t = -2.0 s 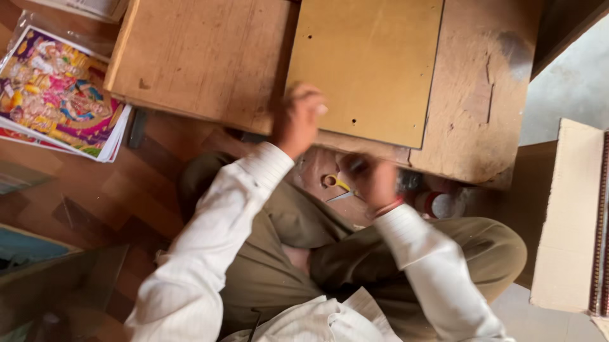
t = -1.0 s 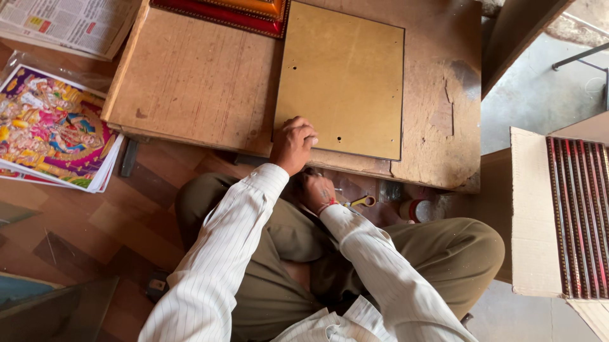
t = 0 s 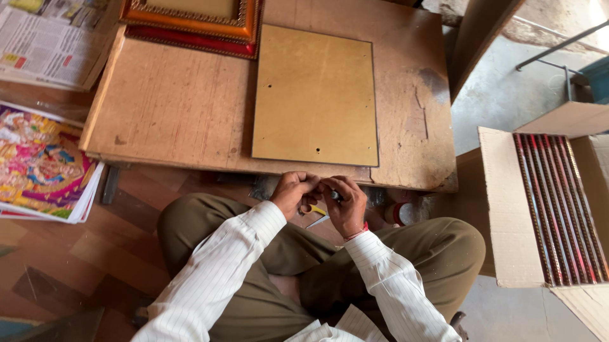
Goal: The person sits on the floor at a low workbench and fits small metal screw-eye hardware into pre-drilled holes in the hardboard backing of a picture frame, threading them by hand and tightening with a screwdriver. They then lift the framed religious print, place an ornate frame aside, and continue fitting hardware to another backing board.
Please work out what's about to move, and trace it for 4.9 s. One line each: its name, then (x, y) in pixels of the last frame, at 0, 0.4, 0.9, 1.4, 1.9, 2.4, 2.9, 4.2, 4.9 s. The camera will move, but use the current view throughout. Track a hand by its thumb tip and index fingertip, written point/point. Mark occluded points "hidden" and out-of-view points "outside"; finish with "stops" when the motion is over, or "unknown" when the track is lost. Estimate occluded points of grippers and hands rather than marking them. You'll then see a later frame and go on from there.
dark-handled screwdriver: (335, 195) (327, 159) (321, 156) (329, 156) (368, 183) (355, 152) (322, 130) (332, 137) (329, 135)
left hand: (317, 178)/(319, 186) (301, 146)/(303, 145) (296, 151)/(301, 149) (304, 149)/(304, 149) (315, 153)/(312, 153) (317, 151)/(313, 151) (320, 147)/(319, 143) (323, 150)/(323, 144) (324, 151)/(324, 145)
right hand: (326, 187)/(325, 181) (327, 157)/(320, 153) (323, 158)/(314, 151) (327, 154)/(320, 147) (349, 178)/(350, 175) (351, 148)/(361, 128) (322, 134)/(320, 113) (325, 138)/(331, 122) (325, 138)/(333, 123)

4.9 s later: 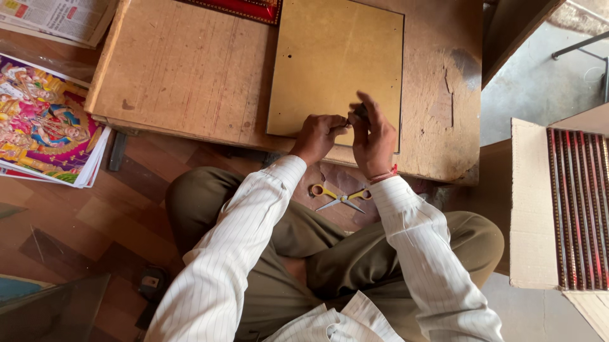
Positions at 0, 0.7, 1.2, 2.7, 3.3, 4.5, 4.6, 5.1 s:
right hand: (353, 115)/(364, 98) (353, 114)/(364, 108) (354, 113)/(362, 110) (357, 114)/(360, 111) (350, 117)/(356, 113) (356, 114)/(355, 104) (355, 114)/(355, 106) (350, 114)/(356, 110)

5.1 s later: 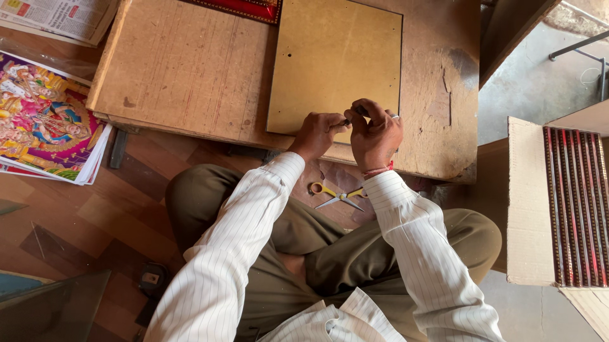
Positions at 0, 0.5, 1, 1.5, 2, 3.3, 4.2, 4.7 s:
tan hardboard-backed picture frame: (337, 68) (337, 68) (345, 69) (347, 107) (297, 85) (295, 79) stops
dark-handled screwdriver: (358, 113) (385, 112) (357, 183) (396, 181) hidden (349, 199) stops
left hand: (346, 127)/(345, 124) (343, 117)/(341, 105) (296, 56)/(285, 59) (327, 123)/(321, 117) (300, 135)/(304, 143) (277, 125)/(279, 118) (282, 124)/(279, 118) (283, 124)/(279, 119)
right hand: (349, 112)/(355, 108) (389, 97)/(387, 105) (363, 143)/(362, 146) (399, 150)/(398, 149) (372, 101)/(370, 84) (287, 165)/(289, 163) (285, 169)/(288, 168) (288, 173)/(291, 171)

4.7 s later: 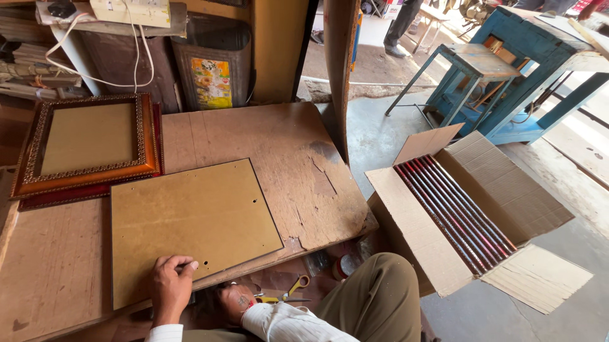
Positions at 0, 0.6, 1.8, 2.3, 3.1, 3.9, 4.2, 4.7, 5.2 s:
dark-handled screwdriver: (284, 300) (284, 300) hidden hidden hidden (221, 252) (198, 237) (193, 238) (198, 237)
left hand: (195, 263)/(190, 261) (204, 266)/(200, 259) (218, 266)/(217, 265) (186, 264)/(190, 259) (196, 261)/(192, 261) (200, 260)/(197, 260) (199, 256)/(199, 248) stops
right hand: (219, 306)/(222, 302) (232, 290)/(233, 291) (245, 274)/(237, 264) (201, 260)/(198, 261) (221, 261)/(220, 260) (215, 251)/(211, 233) (188, 240)/(182, 224) (198, 242)/(180, 218) (197, 243)/(185, 218)

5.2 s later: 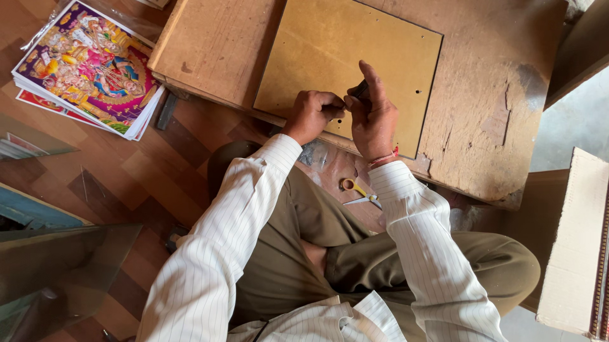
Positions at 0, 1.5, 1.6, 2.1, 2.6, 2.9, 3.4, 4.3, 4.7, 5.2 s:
dark-handled screwdriver: (358, 93) (349, 94) (350, 95) (349, 95) (348, 100) (343, 98) stops
right hand: (352, 98)/(363, 64) (344, 99)/(353, 77) (343, 97)/(352, 78) (339, 95)/(348, 79) (338, 96)/(348, 87) (342, 95)/(342, 75) (338, 97)/(340, 84) stops

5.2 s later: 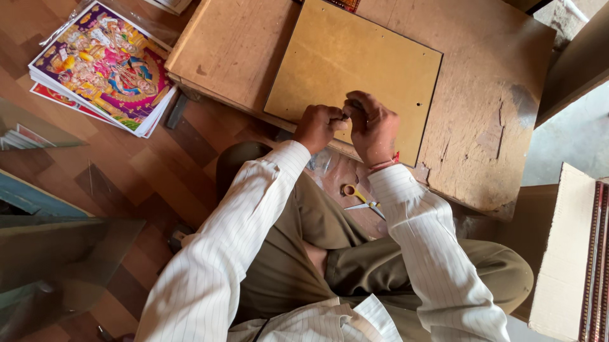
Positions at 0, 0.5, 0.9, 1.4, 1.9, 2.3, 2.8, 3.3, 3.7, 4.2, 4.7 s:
dark-handled screwdriver: (353, 105) (355, 105) (359, 101) (360, 107) (355, 108) (357, 108) (359, 110) (349, 177) (386, 210) (386, 210) (388, 218)
left hand: (345, 124)/(344, 117) (347, 123)/(345, 119) (346, 122)/(348, 117) (347, 123)/(344, 118) (347, 123)/(348, 119) (347, 124)/(345, 121) (346, 124)/(345, 116) (337, 113)/(336, 109) (352, 150)/(357, 136) (350, 148)/(358, 136) (384, 186)/(385, 183)
right hand: (348, 105)/(350, 98) (356, 107)/(355, 95) (355, 104)/(359, 96) (351, 108)/(358, 104) (353, 110)/(355, 103) (347, 109)/(359, 107) (347, 106)/(358, 105) (341, 175)/(341, 169) (329, 162)/(331, 160) (329, 164)/(333, 164) (387, 188)/(391, 188)

